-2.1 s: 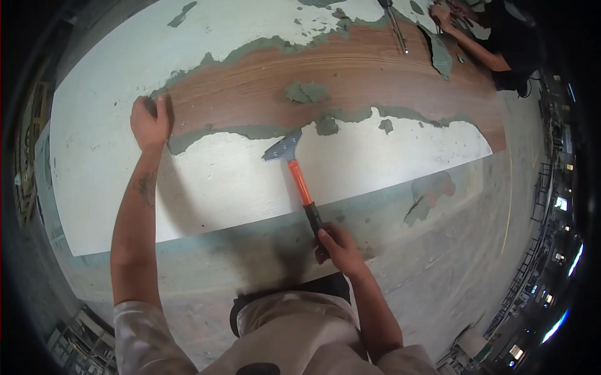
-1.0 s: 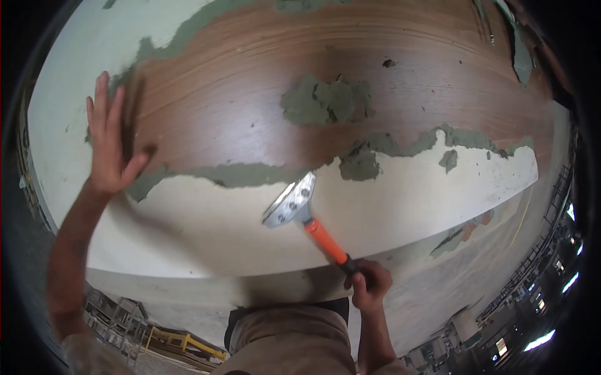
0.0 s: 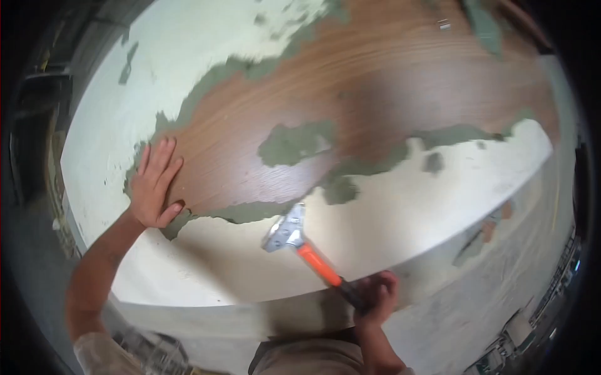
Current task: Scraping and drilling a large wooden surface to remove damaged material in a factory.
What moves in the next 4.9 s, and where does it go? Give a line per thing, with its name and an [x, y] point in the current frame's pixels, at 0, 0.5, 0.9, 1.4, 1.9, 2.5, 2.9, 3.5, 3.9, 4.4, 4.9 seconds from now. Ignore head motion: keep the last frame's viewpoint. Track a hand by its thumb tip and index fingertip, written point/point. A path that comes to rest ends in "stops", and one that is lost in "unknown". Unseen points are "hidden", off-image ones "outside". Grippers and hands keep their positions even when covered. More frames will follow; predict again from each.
scraper with orange and black handle: [316, 263] [304, 254] [308, 246] [322, 304] [376, 338] [373, 340] [373, 342] [375, 311] [425, 272] [460, 247] [455, 238]
left hand: [180, 203]/[178, 158] [169, 190]/[154, 145] [169, 188]/[150, 144] [149, 163]/[130, 151] [153, 147]/[139, 147] [154, 157]/[138, 151] [153, 152]/[137, 149] [148, 159]/[137, 157] [296, 217]/[271, 175] [373, 202]/[366, 163] [375, 166]/[365, 126]
right hand: [384, 285]/[384, 276] [334, 296]/[342, 289] [316, 285]/[330, 282] [319, 335]/[331, 330] [354, 356]/[354, 357] [355, 356]/[354, 358] [355, 358]/[354, 360] [370, 340]/[377, 336] [423, 305]/[424, 298] [454, 279]/[453, 277] [452, 268]/[451, 267]

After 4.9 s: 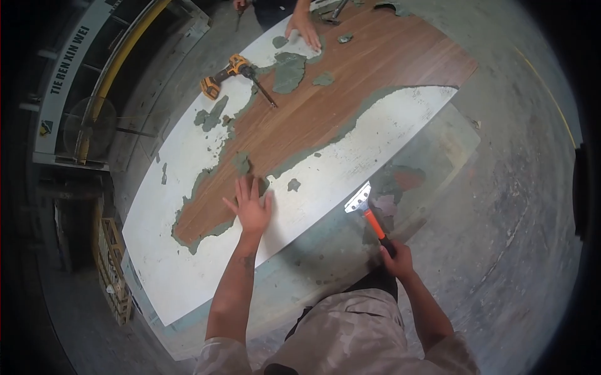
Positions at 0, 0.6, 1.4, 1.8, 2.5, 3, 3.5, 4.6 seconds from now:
scraper with orange and black handle: [374, 223] [384, 221] [381, 221] [379, 222] [380, 223] [381, 223] [382, 222] [389, 217]
left hand: [267, 195]/[252, 180] [286, 170]/[282, 154] [285, 172]/[291, 165] [279, 168]/[289, 165] [286, 163]/[305, 127] [283, 162]/[300, 130] [283, 165]/[300, 133] [284, 172]/[284, 153]

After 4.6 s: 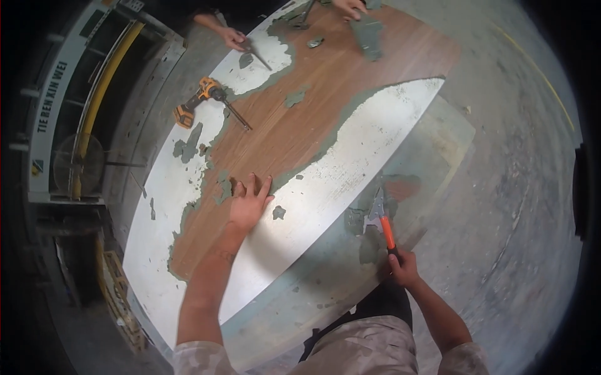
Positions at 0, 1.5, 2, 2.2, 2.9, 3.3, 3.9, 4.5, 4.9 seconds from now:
scraper with orange and black handle: [387, 231] [361, 255] [274, 251] [269, 255] [268, 275] [221, 268] stops
orange cordless drill with long bit: [204, 92] [204, 92] [204, 92] [204, 92] [204, 92] [204, 92] [206, 83] [200, 170] [247, 348]
left hand: [270, 197]/[267, 178] [231, 261]/[220, 249] [196, 269]/[183, 265] [199, 268]/[186, 265] [197, 269]/[186, 264] [196, 272]/[185, 266] [196, 272]/[185, 268] [198, 269]/[183, 266] [204, 327]/[218, 313]
right hand: [390, 257]/[392, 264] [372, 279]/[379, 281] [297, 266]/[312, 262] [286, 273]/[300, 276] [292, 293]/[306, 298] [245, 270]/[245, 263] [180, 113]/[198, 93] [216, 206]/[214, 183] [281, 361]/[263, 360]

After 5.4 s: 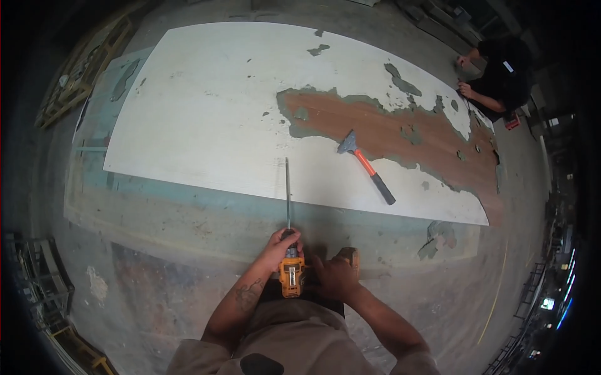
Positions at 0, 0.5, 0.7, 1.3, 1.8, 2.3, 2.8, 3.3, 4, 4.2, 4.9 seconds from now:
orange cordless drill with long bit: [293, 272] [291, 255] [291, 261] [292, 250] [288, 256] [286, 250] [285, 256] [285, 250] [292, 247] [292, 247] [288, 242]
left hand: [298, 233]/[297, 235] [292, 211]/[297, 215] [294, 204]/[297, 214] [294, 189]/[296, 206] [294, 195]/[299, 211] [299, 197]/[298, 206] [288, 246]/[282, 241] [295, 254]/[283, 245] [301, 254]/[295, 249] [303, 252]/[297, 247] [297, 255]/[292, 245]
right hand: [313, 286]/[318, 265] [315, 264]/[315, 243] [312, 269]/[311, 243] [312, 257]/[313, 245] [308, 263]/[310, 245] [309, 253]/[312, 237] [304, 268]/[306, 249] [304, 250]/[307, 238] [294, 174]/[302, 174] [295, 172]/[303, 173] [297, 167]/[303, 171]

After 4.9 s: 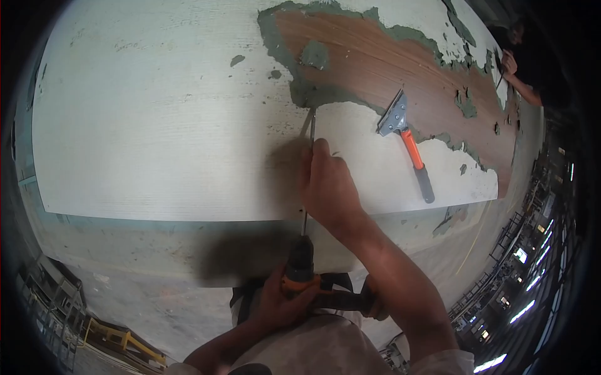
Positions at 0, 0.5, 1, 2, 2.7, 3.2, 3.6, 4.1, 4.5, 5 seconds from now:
scraper with orange and black handle: [411, 150] [411, 150] [411, 150] [411, 150] [411, 150] [417, 160] [353, 167] [349, 173] stops
orange cordless drill with long bit: [302, 282] [302, 277] [289, 285] [291, 274] [357, 290] [392, 297] [386, 295] [387, 277] [384, 276] [379, 275]
left hand: [314, 292]/[304, 269] [315, 277]/[301, 258] [301, 290]/[285, 268] [301, 285]/[287, 260] [348, 311]/[341, 297] [409, 163]/[422, 148] [397, 124]/[392, 111] [428, 108]/[430, 91] [421, 102]/[428, 93] [426, 102]/[422, 89]
right hand: [304, 157]/[316, 163] [302, 143]/[312, 150] [295, 154]/[306, 162] [308, 159]/[307, 165] [355, 293]/[372, 272] [382, 294]/[379, 282] [368, 293]/[366, 282] [374, 280]/[367, 266] [369, 275]/[363, 263] [366, 278]/[358, 266]

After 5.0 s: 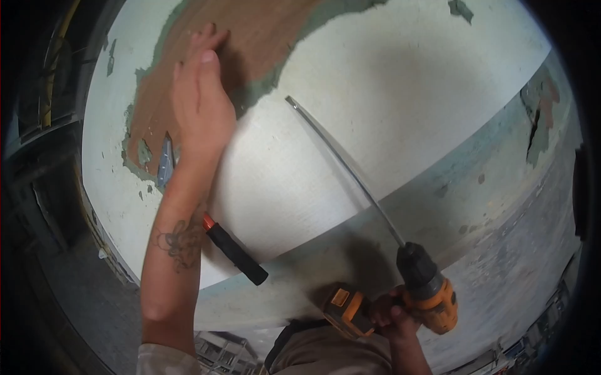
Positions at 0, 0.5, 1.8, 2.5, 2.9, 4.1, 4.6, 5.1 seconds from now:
orange cordless drill with long bit: [427, 298] [424, 324] [393, 272] [384, 289] [380, 270] [406, 293] [399, 325] [401, 312]
left hand: [206, 53]/[221, 33] [203, 57]/[224, 33] [210, 91]/[212, 53] [213, 83]/[226, 55] [183, 87]/[188, 54] [193, 74]/[203, 53] [171, 70]/[180, 51] [155, 67]/[153, 57]
right hand: [393, 312]/[389, 291] [381, 326]/[376, 308] [367, 290]/[355, 273] [349, 295]/[343, 279] [351, 287]/[342, 271] [375, 306]/[368, 287] [361, 320]/[367, 307] [349, 317]/[348, 305]

